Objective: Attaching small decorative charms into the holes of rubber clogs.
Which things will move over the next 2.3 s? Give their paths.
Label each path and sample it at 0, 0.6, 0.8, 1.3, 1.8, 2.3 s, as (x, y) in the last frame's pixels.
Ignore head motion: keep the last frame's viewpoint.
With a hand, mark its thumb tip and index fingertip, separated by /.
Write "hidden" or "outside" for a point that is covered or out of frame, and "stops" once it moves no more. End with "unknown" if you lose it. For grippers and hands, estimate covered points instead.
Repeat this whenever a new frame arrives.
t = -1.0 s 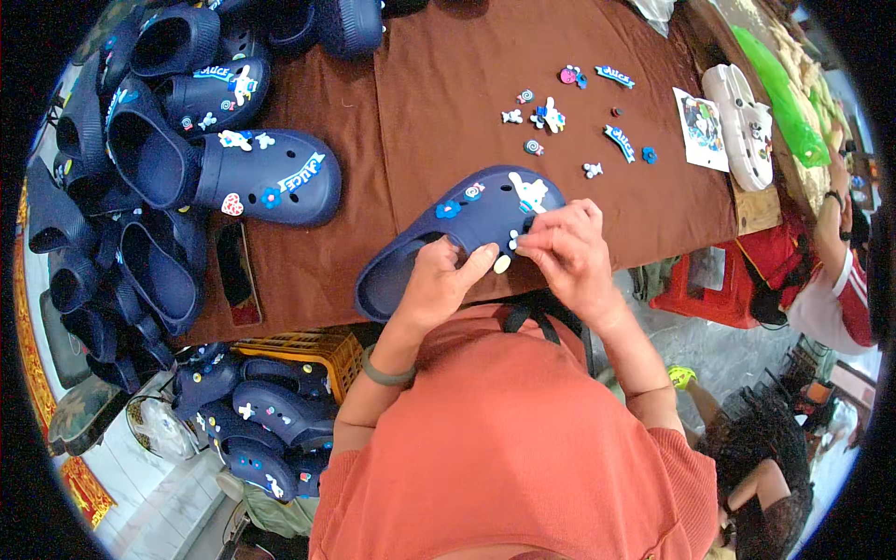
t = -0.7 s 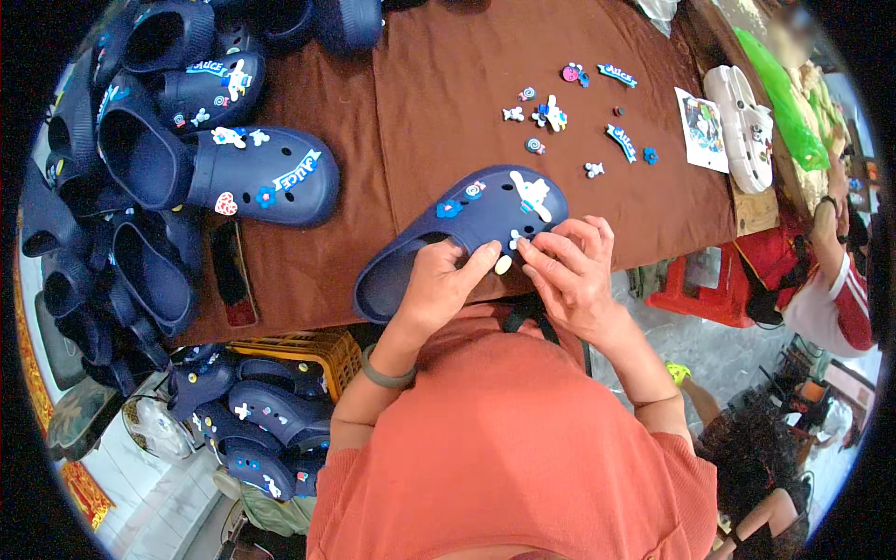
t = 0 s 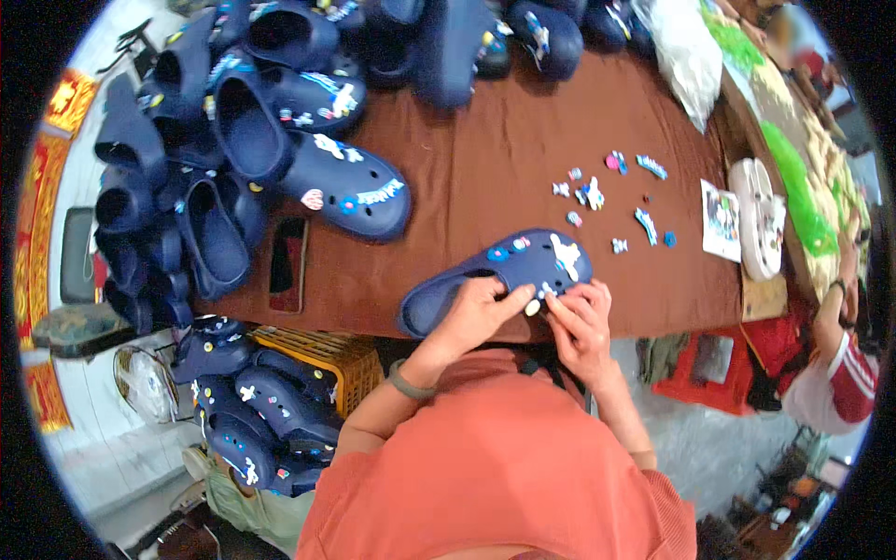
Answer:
navy blue clog with charms: (497, 274) (494, 275) (491, 275) (467, 236) outside outside
left hand: (527, 290)/(528, 297) (441, 286)/(427, 263) (428, 286)/(408, 277) (421, 274)/(409, 278) (481, 28)/(483, 26) (503, 41)/(486, 15)
right hand: (553, 317)/(548, 298) (572, 298)/(581, 274) (570, 300)/(580, 274) (584, 285)/(596, 295) stops

